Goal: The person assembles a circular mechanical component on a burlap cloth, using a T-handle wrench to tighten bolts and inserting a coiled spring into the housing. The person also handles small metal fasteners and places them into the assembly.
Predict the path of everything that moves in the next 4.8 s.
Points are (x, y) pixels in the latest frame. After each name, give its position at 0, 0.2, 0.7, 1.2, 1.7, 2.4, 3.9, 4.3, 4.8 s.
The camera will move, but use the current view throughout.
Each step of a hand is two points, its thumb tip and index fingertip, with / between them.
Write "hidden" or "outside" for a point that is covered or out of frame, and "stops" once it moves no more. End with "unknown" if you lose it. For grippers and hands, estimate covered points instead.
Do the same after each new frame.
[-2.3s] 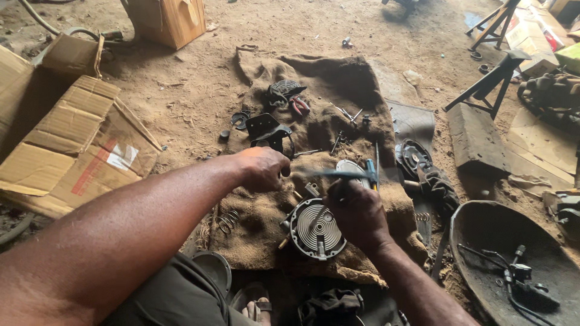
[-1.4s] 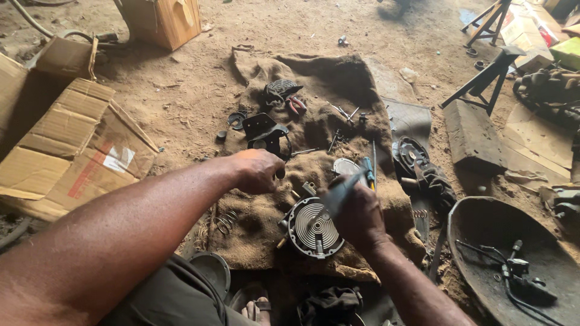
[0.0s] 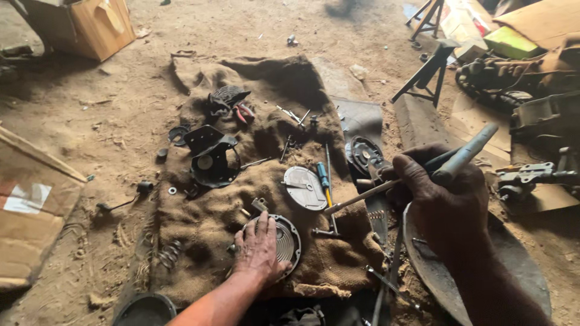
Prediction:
T-handle wrench: (426, 168) (427, 167) (417, 174) (404, 174) (296, 211) (285, 208) (284, 208) (278, 200) (279, 195)
left hand: (290, 266)/(270, 216) (286, 265)/(273, 216) (288, 267)/(279, 214) (253, 253)/(253, 235) (256, 263)/(258, 235) (250, 265)/(257, 236) (280, 239)/(270, 229) (270, 232)/(268, 231) (272, 228)/(270, 222)
right hand: (400, 161)/(397, 165) (403, 159)/(399, 162) (399, 163)/(395, 166) (385, 178)/(384, 165) (275, 230)/(281, 217) (266, 226)/(271, 223) (257, 229)/(259, 210) (252, 229)/(255, 204) (261, 218)/(265, 200)

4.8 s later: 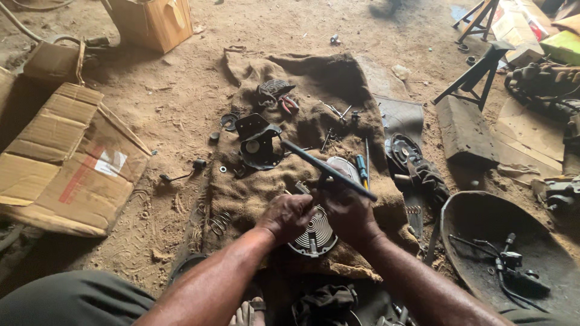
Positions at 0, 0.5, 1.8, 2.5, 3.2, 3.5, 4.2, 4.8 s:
T-handle wrench: (328, 177) (331, 174) (376, 155) (374, 159) (373, 160) (372, 159) (376, 159) (379, 155)
left hand: (317, 207)/(315, 202) (321, 206)/(312, 204) (302, 248)/(299, 206) (306, 252)/(292, 204) (290, 221)/(294, 214) (299, 221)/(300, 224) (305, 224)/(299, 228) (299, 221)/(297, 227)
right hand: (313, 193)/(317, 178) (313, 186)/(310, 176) (356, 162)/(356, 154) (352, 167)/(353, 160) (352, 168)/(351, 161) (352, 168)/(351, 162) (354, 176)/(353, 169) (357, 171)/(356, 164)

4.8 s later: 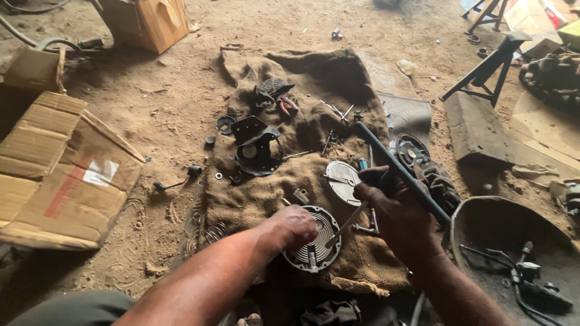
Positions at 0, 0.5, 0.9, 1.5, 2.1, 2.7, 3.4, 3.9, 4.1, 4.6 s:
T-handle wrench: (388, 179) (399, 184) (414, 180) (380, 243) (387, 230) (387, 230) (387, 230) (387, 230) (387, 233) (383, 232)
left hand: (302, 234)/(300, 241) (299, 232)/(301, 236) (305, 237)/(298, 243) (300, 238)/(295, 237) (306, 238)/(304, 241) (303, 234)/(309, 231) (301, 235)/(301, 233) stops
right hand: (363, 187)/(361, 179) (365, 190)/(363, 179) (379, 195)/(380, 186) (392, 271)/(395, 260) (398, 221)/(413, 209) (424, 213)/(430, 205) (407, 211)/(408, 203) (392, 232)/(390, 222) (389, 254)/(391, 243) (389, 248)/(390, 241)

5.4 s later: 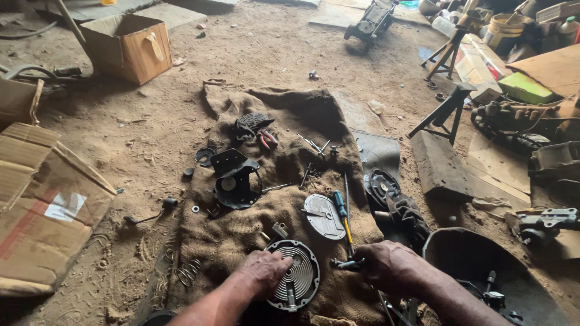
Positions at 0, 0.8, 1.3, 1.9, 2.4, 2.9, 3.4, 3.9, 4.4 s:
right hand: (365, 274)/(361, 269) (363, 279)/(360, 268) (365, 273)/(359, 268) (358, 284)/(353, 270) (298, 284)/(319, 252) (295, 288)/(318, 252) stops

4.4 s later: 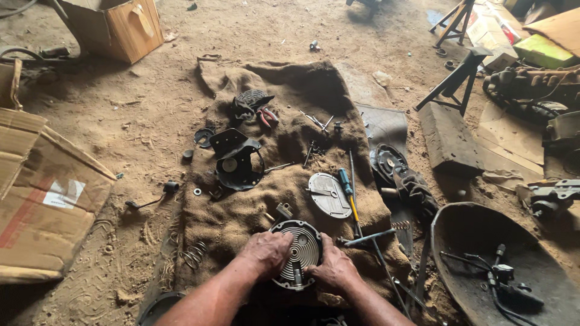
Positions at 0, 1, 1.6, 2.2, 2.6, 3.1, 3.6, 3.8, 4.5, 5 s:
flat silver cover plate: (330, 195) (330, 195) (330, 195) (330, 195) (330, 195) (328, 187) (365, 168) (389, 207) hidden hidden
black round cover: (240, 169) (240, 169) (240, 169) (240, 169) (240, 169) (240, 169) (240, 169) (240, 169) (240, 169) (218, 161)
left hand: (285, 248)/(283, 245) (286, 250)/(282, 247) (290, 252)/(284, 246) (305, 224)/(303, 231) (306, 192)/(299, 200) (227, 222)/(216, 219) (217, 218)/(211, 214) (211, 218)/(204, 211) (218, 178)/(208, 172) (246, 159)/(252, 150)
right hand: (304, 271)/(326, 232) (307, 271)/(328, 232) (308, 272)/(328, 233) (305, 235)/(306, 227) (342, 206)/(331, 213) (331, 222)/(347, 209) (386, 167)/(390, 165) (410, 195)/(412, 199) (341, 179)/(359, 171) (331, 164)/(338, 154)

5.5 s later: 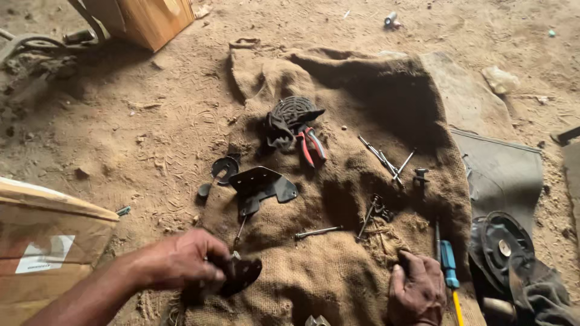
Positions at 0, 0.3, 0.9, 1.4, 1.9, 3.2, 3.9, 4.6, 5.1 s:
black round cover: (227, 276) (243, 305) (234, 289) (234, 289) (234, 289) hidden hidden hidden hidden
black metal bracket: (262, 187) (262, 187) (273, 177) hidden hidden hidden hidden hidden hidden
black rag: (284, 130) (284, 130) (284, 130) (284, 130) (284, 130) (299, 126) (305, 158) stops
dark spiral gasket: (295, 109) (295, 109) (295, 109) (295, 109) (295, 109) (295, 109) (295, 109) (326, 107) (298, 119)
left hand: (223, 277)/(226, 283) (240, 304)/(246, 296) (253, 173)/(248, 169) (235, 305)/(229, 304) (251, 203)/(250, 196) (298, 155)/(276, 136) (275, 152)/(263, 149) (316, 136)/(302, 144) (252, 152)/(252, 160)
right hand: (399, 268)/(403, 252) (400, 266)/(406, 255) (401, 273)/(409, 272) (396, 268)/(407, 262) (403, 271)/(415, 263) (394, 269)/(407, 259) unknown

